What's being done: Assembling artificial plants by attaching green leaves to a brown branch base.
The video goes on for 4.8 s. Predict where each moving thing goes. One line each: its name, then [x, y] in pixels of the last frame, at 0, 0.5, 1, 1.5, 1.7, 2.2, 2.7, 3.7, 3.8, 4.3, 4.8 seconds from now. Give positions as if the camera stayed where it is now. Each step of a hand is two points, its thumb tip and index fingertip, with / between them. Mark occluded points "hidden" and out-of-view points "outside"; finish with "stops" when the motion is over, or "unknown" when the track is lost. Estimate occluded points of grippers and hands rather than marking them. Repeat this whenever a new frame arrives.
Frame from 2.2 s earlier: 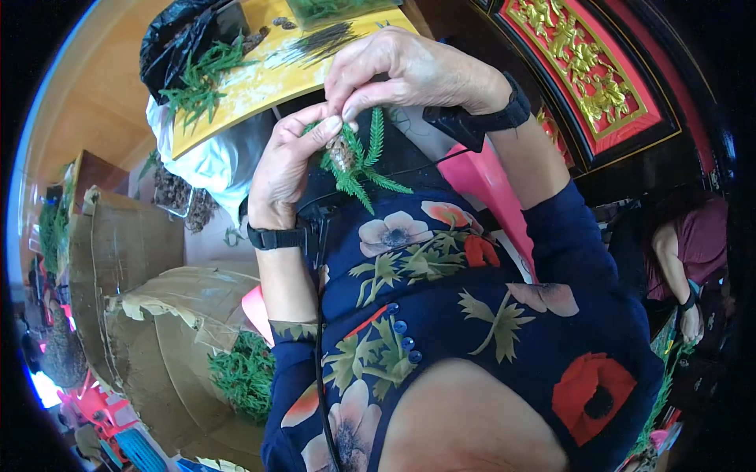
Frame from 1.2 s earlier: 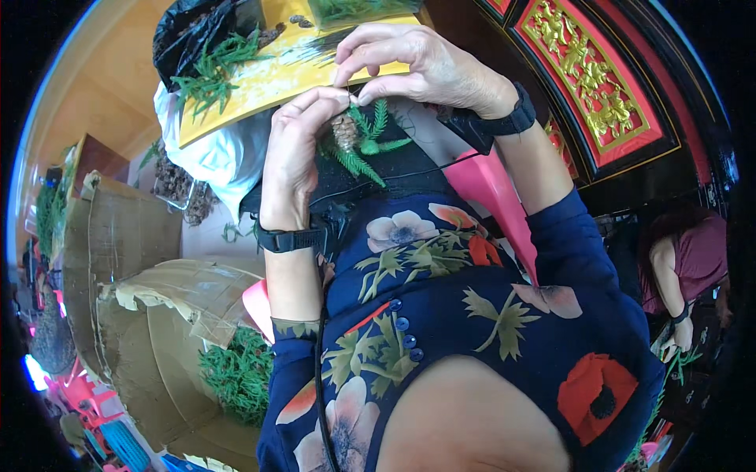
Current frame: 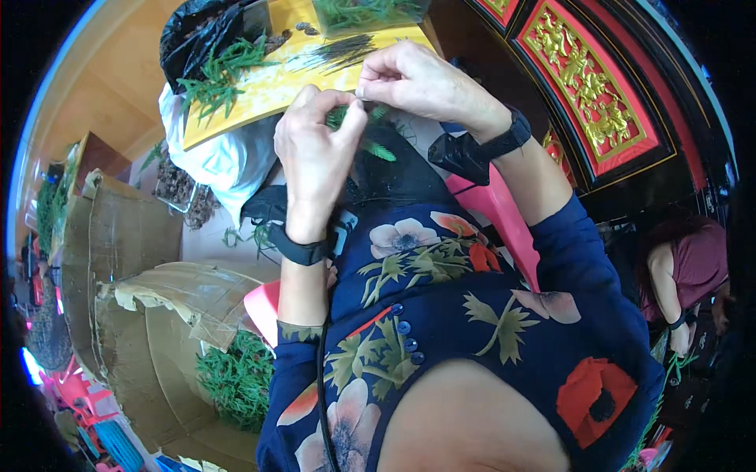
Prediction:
green sprig with pine cone attached: [366, 127] [356, 146] [351, 112] [351, 133] [351, 131] [335, 131] [336, 136] [321, 121] stops
red and black pliers: [418, 51] [418, 51] [418, 51] [409, 42] [409, 48] [395, 44] [361, 77] [354, 77] [355, 78] [357, 88] [357, 82]
left hand: [353, 105]/[349, 106] [340, 107]/[354, 112] [342, 112]/[338, 107] [342, 103]/[340, 101] [339, 103]/[336, 99] [319, 98]/[319, 92] [310, 105]/[319, 93] [309, 96]/[309, 90] [315, 98]/[317, 93] [307, 95]/[302, 85] [306, 94]/[300, 83]
right hand: [361, 94]/[366, 88] [369, 100]/[358, 88] [352, 100]/[363, 101] [395, 55]/[419, 51] [405, 60]/[425, 51] [398, 60]/[400, 47] [379, 91]/[355, 67] [371, 93]/[367, 81] [372, 92]/[369, 81] [368, 111]/[364, 95] [368, 103]/[368, 86]

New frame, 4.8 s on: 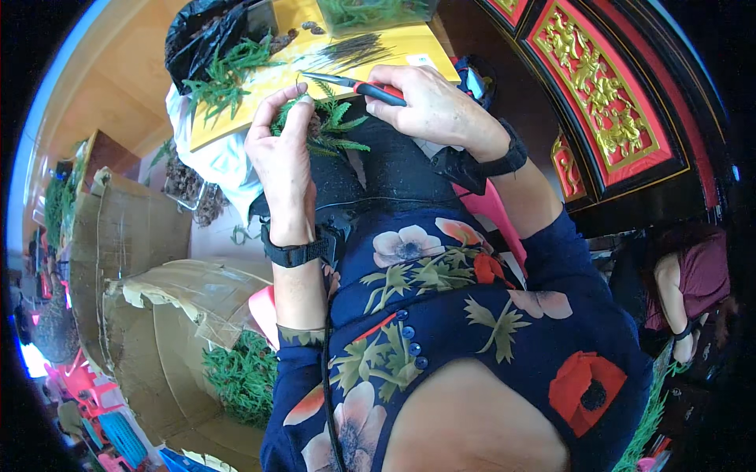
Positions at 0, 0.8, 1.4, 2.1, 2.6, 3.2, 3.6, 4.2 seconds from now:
green sprig with pine cone attached: [321, 124] [315, 122] [291, 135] [275, 124] [277, 129] [276, 131] [279, 124] [291, 121]
red and black pliers: [359, 86] [342, 89] [295, 92] [289, 83] [288, 85] [289, 84] [289, 84] [330, 28]
left hand: [307, 99]/[302, 88] [298, 100]/[293, 86] [264, 109]/[272, 104] [254, 100]/[253, 91] [253, 103]/[254, 93] [251, 103]/[252, 93] [271, 103]/[263, 94] [292, 107]/[279, 90]
right hand: [372, 107]/[371, 89] [351, 113]/[354, 98] [320, 81]/[319, 62] [327, 93]/[317, 86] [338, 97]/[331, 90] [326, 97]/[325, 82] [324, 95]/[327, 78] [326, 77]/[328, 60]

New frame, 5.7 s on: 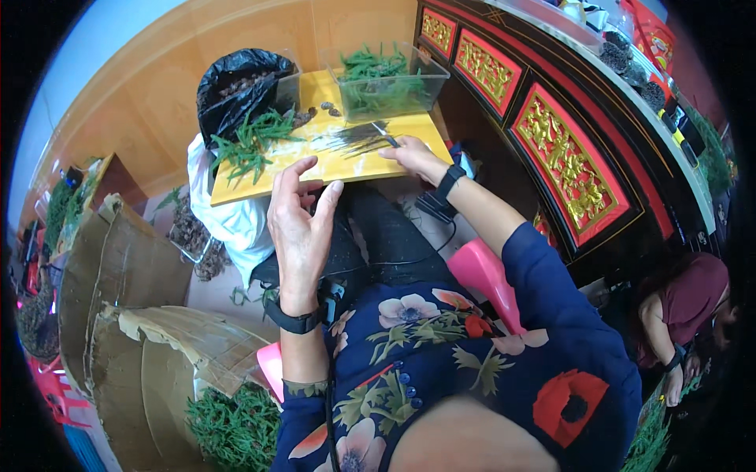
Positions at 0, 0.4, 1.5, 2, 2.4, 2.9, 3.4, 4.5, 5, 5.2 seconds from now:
red and black pliers: [391, 140] [416, 141] stops
thin brown wire: hidden hidden hidden hidden [376, 139] [383, 161] [383, 159] [375, 186] [382, 184] [381, 180]
small brown pine cone: [327, 106] [327, 106] [327, 106] [327, 106] [327, 106] [318, 112] [327, 123] [367, 184] [378, 191] [385, 190]
left hand: [332, 188]/[310, 165] [326, 185]/[304, 164] [360, 194]/[345, 174] [357, 200]/[344, 185] [314, 189]/[304, 178] [321, 124]/[319, 119] [327, 128]/[321, 120] [370, 200]/[348, 166] [379, 209]/[359, 174] [381, 205]/[366, 176]
right hand: [379, 153]/[393, 154] [402, 153]/[424, 138] [369, 136]/[371, 138] [376, 136]/[377, 137] [382, 138]/[383, 138] [392, 166]/[392, 165] [393, 163]/[389, 160] [398, 189]/[401, 180] stops

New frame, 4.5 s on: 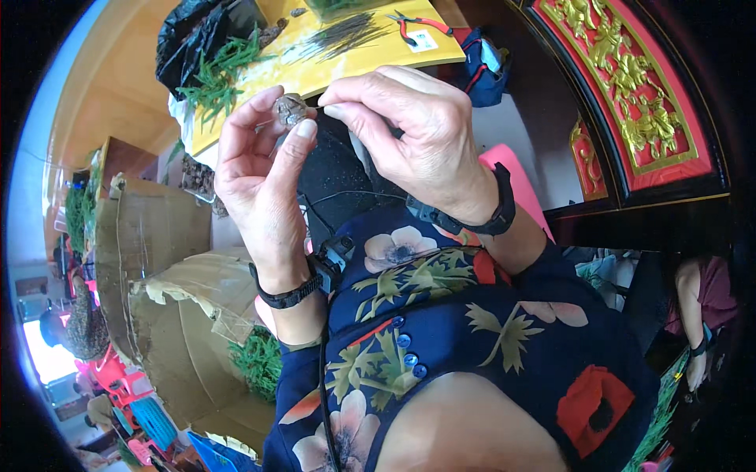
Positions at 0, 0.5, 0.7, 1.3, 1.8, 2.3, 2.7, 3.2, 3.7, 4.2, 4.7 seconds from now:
thin brown wire: [305, 111] [319, 103] [317, 98] [292, 110] [288, 111] [291, 112] [305, 114] [325, 119] [328, 102] [329, 103] [332, 108]
small brown pine cone: [291, 111] [313, 115] [321, 112] [315, 117] [299, 118] [295, 119] [314, 123] [335, 133] [344, 139] [326, 140] hidden
left hand: [309, 128]/[273, 90] [327, 136]/[294, 95] [327, 131]/[302, 95] [275, 117]/[297, 95] [259, 122]/[270, 105] [252, 129]/[267, 102] [270, 127]/[286, 101] [297, 123]/[313, 104] [327, 122]/[314, 100] [320, 115]/[338, 128] [321, 122]/[335, 134]
right hand: [345, 105]/[342, 92] [350, 103]/[349, 94] [352, 102]/[352, 96] [350, 103]/[348, 100] [339, 112]/[339, 104] [349, 107]/[335, 103] [352, 92]/[349, 87] [360, 86]/[353, 64] [342, 113]/[333, 108] [345, 106]/[343, 107] [346, 97]/[346, 90]

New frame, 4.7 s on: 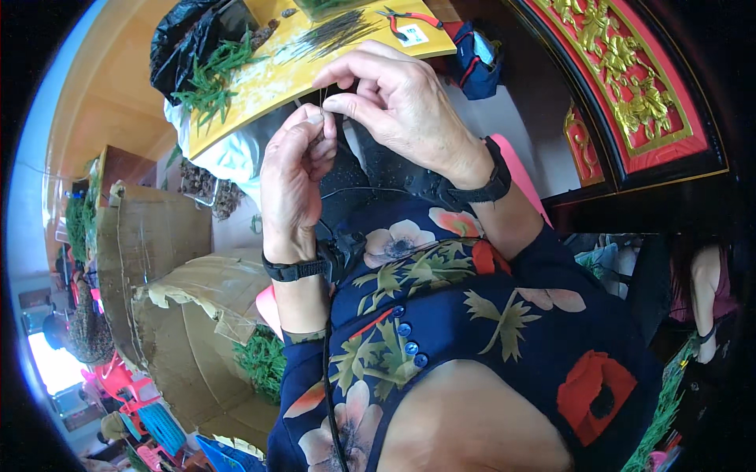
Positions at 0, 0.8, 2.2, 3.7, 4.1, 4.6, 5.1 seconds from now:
thin brown wire: [321, 101] hidden [339, 112] [340, 54] [309, 68] hidden hidden
small brown pine cone: hidden hidden [337, 130] [348, 85] [325, 101] [327, 123] [335, 108]
green leaf sprig: hidden hidden hidden [208, 82] [223, 83] [290, 104] [303, 114]
left hand: [311, 116]/[326, 127] [336, 126]/[347, 134] [328, 125]/[342, 104] [182, 92]/[181, 84] [198, 113]/[194, 105] [245, 129]/[248, 115] [273, 117]/[273, 105]
right hand: [335, 90]/[334, 83] [347, 118]/[333, 112] [358, 110]/[347, 105] [346, 63]/[343, 69] [322, 76]/[320, 82] [318, 103]/[317, 106] [329, 89]/[321, 97]

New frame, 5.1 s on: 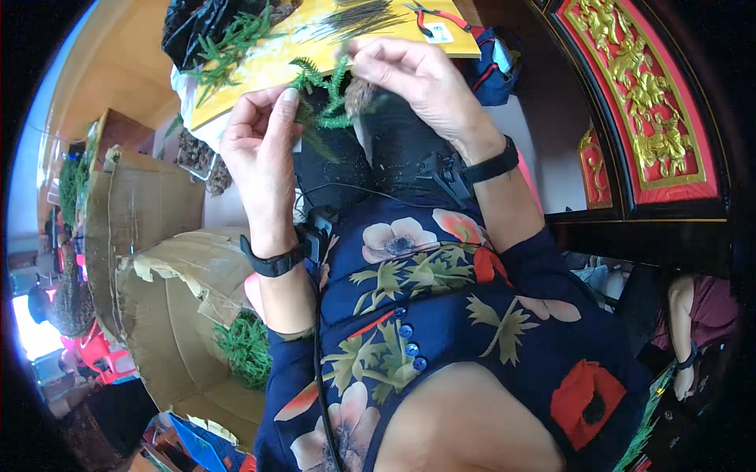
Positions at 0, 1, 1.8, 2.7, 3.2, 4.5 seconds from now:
small brown pine cone: [358, 96] [354, 131] hidden [343, 93] hidden [348, 138]
green leaf sprig: [321, 97] [331, 87] [328, 95] [333, 86] [339, 99] [362, 140]
left hand: [290, 96]/[291, 83] [303, 91]/[310, 92] [314, 97]/[322, 87] [317, 92]/[316, 82] [332, 101]/[326, 96] [336, 109]/[343, 107]
right hand: [355, 75]/[344, 82] [351, 105]/[361, 105] [347, 93]/[356, 90] [339, 97]/[343, 44] [346, 110]/[354, 42] [343, 90]/[340, 86]

